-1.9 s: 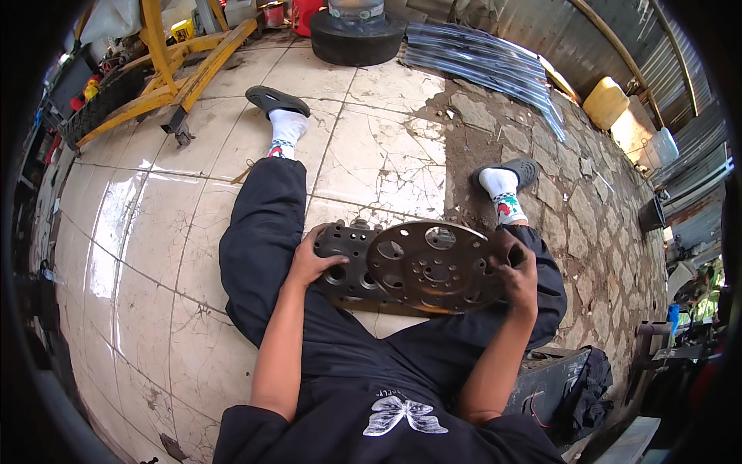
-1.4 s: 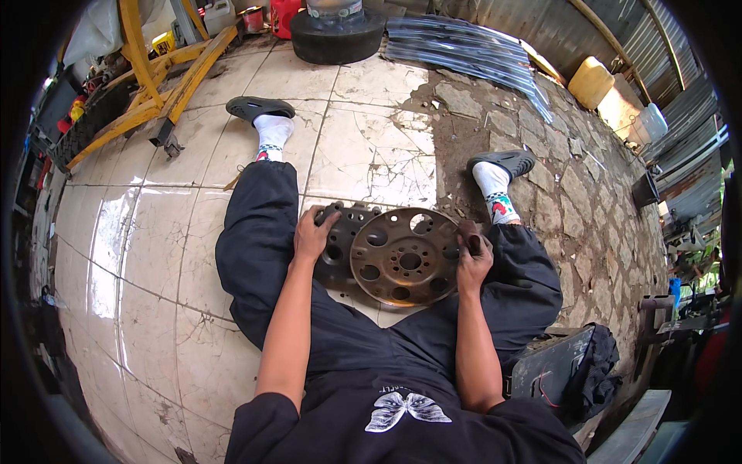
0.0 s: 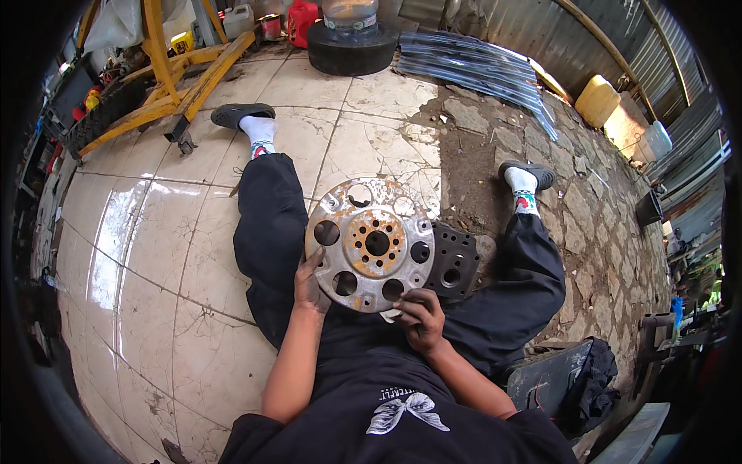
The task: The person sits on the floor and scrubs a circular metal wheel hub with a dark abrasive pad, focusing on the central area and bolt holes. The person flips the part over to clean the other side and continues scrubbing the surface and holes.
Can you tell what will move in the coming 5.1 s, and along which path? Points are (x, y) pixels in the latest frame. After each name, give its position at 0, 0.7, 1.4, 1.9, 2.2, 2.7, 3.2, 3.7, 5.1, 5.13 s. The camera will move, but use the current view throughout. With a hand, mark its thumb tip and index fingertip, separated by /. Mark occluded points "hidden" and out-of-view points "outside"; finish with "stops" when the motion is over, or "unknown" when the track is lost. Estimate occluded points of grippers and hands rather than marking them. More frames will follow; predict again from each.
rusty round metal plate with holes: (373, 244) (380, 240) (403, 251) (400, 250) (398, 244) (397, 246) stops
dark abrasive pad: (410, 316) (452, 261) (419, 242) (410, 252) (407, 243) (413, 252) (409, 252) hidden (409, 225) (406, 222)
left hand: (321, 249)/(321, 234) (338, 243)/(334, 233) (363, 240)/(361, 235) (358, 242)/(357, 235) (354, 240)/(354, 236) (356, 239)/(355, 234) (355, 240)/(352, 234) (355, 241)/(355, 234) stops
right hand: (393, 315)/(396, 303) (444, 260)/(455, 254) (422, 256)/(425, 232) (396, 284)/(417, 249) (389, 275)/(415, 241) (399, 284)/(422, 251) (391, 286)/(417, 250) unknown

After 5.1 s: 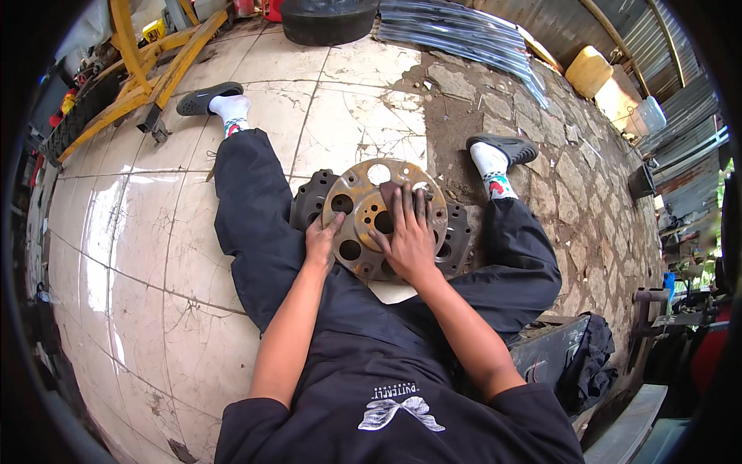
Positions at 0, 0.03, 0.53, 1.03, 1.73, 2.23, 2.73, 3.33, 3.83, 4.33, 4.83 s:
rusty round metal plate with holes: (385, 220) (385, 220) (384, 221) (382, 208) (344, 125) (344, 136) (352, 135) stops
dark engine cylinder head: (311, 202) (311, 202) (311, 202) (311, 202) (311, 202) (311, 202) (311, 202) (384, 211) (357, 197) (353, 184) (354, 188)
dark abrasive pad: (392, 194) (388, 190) (377, 194) (455, 200) (476, 207) (472, 205) (483, 230) (467, 235) (444, 198) (442, 189) (434, 180)
left hand: (341, 213)/(342, 208) (340, 213)/(341, 208) (340, 213)/(340, 207) (332, 200)/(332, 195) (298, 124)/(303, 130) (305, 141)/(304, 146) (302, 159)/(300, 181) (279, 192)/(292, 202) (259, 193)/(269, 200) (263, 167)/(263, 172) (295, 158)/(272, 145)
right hand: (373, 230)/(401, 190) (372, 230)/(399, 189) (374, 231)/(391, 191) (446, 199)/(456, 185) (472, 197)/(473, 203) (470, 201)/(470, 206) (484, 222)/(476, 223) (469, 227)/(455, 234) (444, 193)/(434, 208) (435, 184)/(426, 192) (427, 174)/(420, 183)

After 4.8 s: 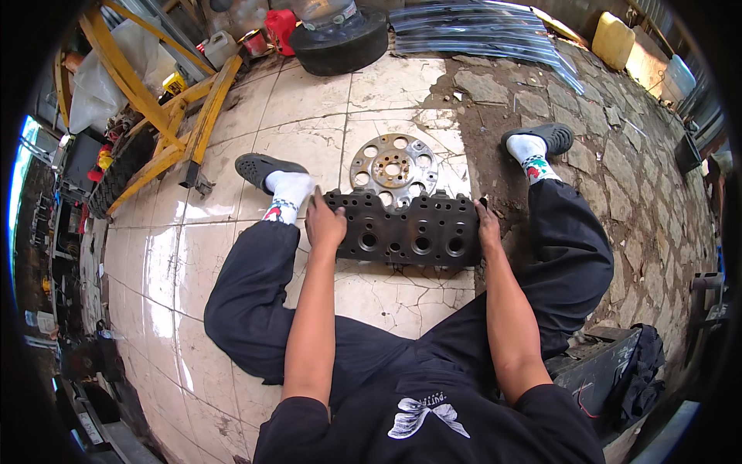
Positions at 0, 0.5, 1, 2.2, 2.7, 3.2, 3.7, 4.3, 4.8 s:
dark engine cylinder head: (401, 231) (383, 233) (340, 235) (337, 239) (314, 225) (295, 234) (288, 237) (284, 253) (284, 253)
dark abrasive pad: (483, 204) (475, 212) (420, 236) (403, 189) (374, 234) (343, 260) (435, 167) stops
left hand: (340, 204)/(317, 193) (370, 208)/(344, 190) (322, 202)/(315, 176) (357, 189)/(352, 169) (356, 224)/(354, 220) (322, 243)/(322, 240) (308, 253)/(307, 250) (358, 180)/(358, 186) (357, 167)/(359, 161)
right hand: (475, 200)/(471, 207) (468, 207)/(459, 213) (412, 231)/(407, 249) (386, 199)/(399, 180) (362, 243)/(366, 230) (332, 267)/(330, 257) (419, 175)/(420, 178) (424, 168)/(436, 175) (419, 170)/(427, 176)

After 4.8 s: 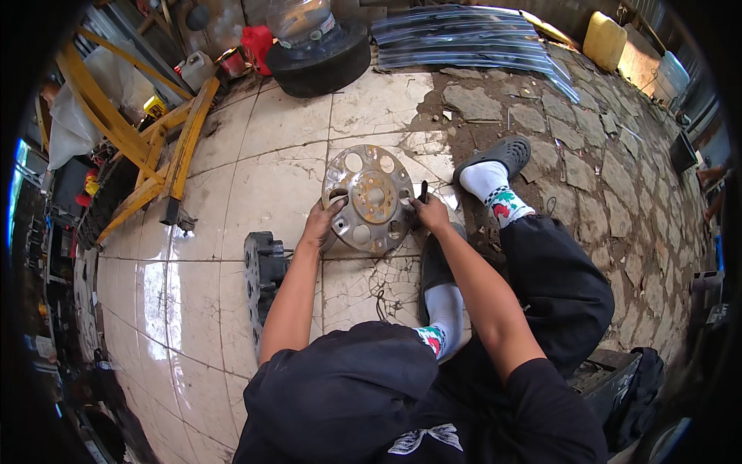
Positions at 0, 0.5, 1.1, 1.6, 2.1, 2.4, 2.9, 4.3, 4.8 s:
rusty round metal plate with holes: (370, 198) (312, 118) (416, 277) (384, 267) (381, 298) (394, 311) (411, 334) (398, 277) (416, 275)
dark abrasive pad: (423, 193) (480, 177) (493, 277) (488, 259) (455, 279) (426, 297) (464, 304) (439, 280) (475, 280)
left hand: (341, 202)/(342, 194) (244, 147)/(243, 124) (381, 305)/(373, 297) (346, 299)/(340, 288) (351, 324)/(346, 306) (364, 331)/(360, 310) (371, 359)/(371, 334) (361, 297)/(359, 279) (373, 293)/(367, 272)
right hand: (408, 198)/(417, 203) (486, 162)/(487, 154) (488, 277)/(489, 266) (476, 263)/(474, 246) (446, 284)/(448, 271) (435, 302)/(430, 286) (462, 308)/(464, 293) (431, 280)/(434, 269) (463, 284)/(479, 269)

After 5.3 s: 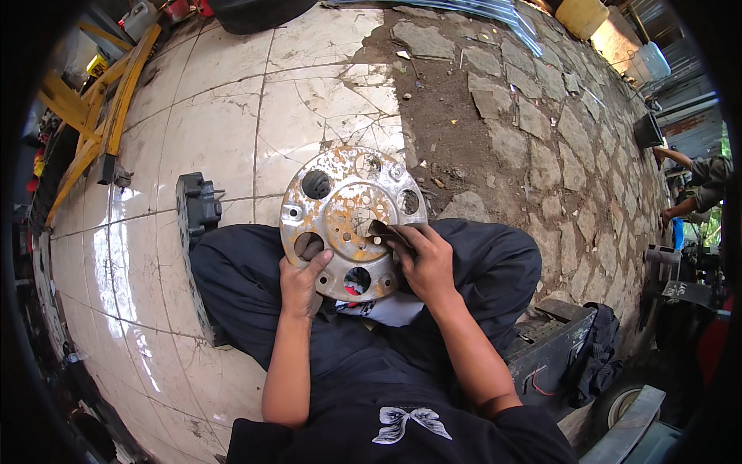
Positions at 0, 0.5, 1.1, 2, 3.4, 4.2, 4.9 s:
rusty round metal plate with holes: (357, 224) (361, 217) (361, 206) (358, 188) stops
dark abrasive pad: (388, 234) (390, 215) (407, 184) (384, 188) (402, 170) (377, 193) (359, 206)
left hand: (328, 251)/(320, 230) (335, 239)/(330, 218) (325, 216)/(319, 195) (333, 191)/(330, 184) (335, 195)/(331, 185) (338, 185)/(330, 173) (346, 192)/(344, 190)
right hand: (396, 243)/(396, 227) (402, 232)/(405, 214) (408, 197)/(417, 186) (381, 198)/(392, 189) (405, 169)/(406, 163) (376, 187)/(375, 174) (360, 211)/(359, 192)

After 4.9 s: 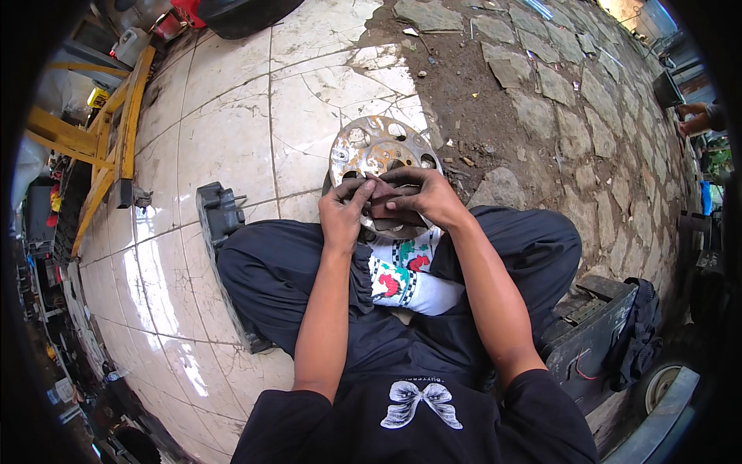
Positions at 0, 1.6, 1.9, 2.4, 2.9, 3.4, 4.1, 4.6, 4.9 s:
dark abrasive pad: (386, 197) (380, 192) (408, 172) (397, 183) (395, 174) (395, 179) (392, 170) (398, 183) (390, 168)
left hand: (371, 184)/(369, 182) (367, 182)/(353, 173) (336, 177)/(338, 170) (344, 177)/(341, 167) stops
right hand: (388, 203)/(385, 182) (371, 205)/(377, 176) (411, 177)/(405, 160) (396, 182)/(391, 169) (388, 177)/(390, 165) (391, 182)/(388, 170) (391, 176)/(391, 165) (397, 182)/(395, 170) (397, 176)/(389, 161)

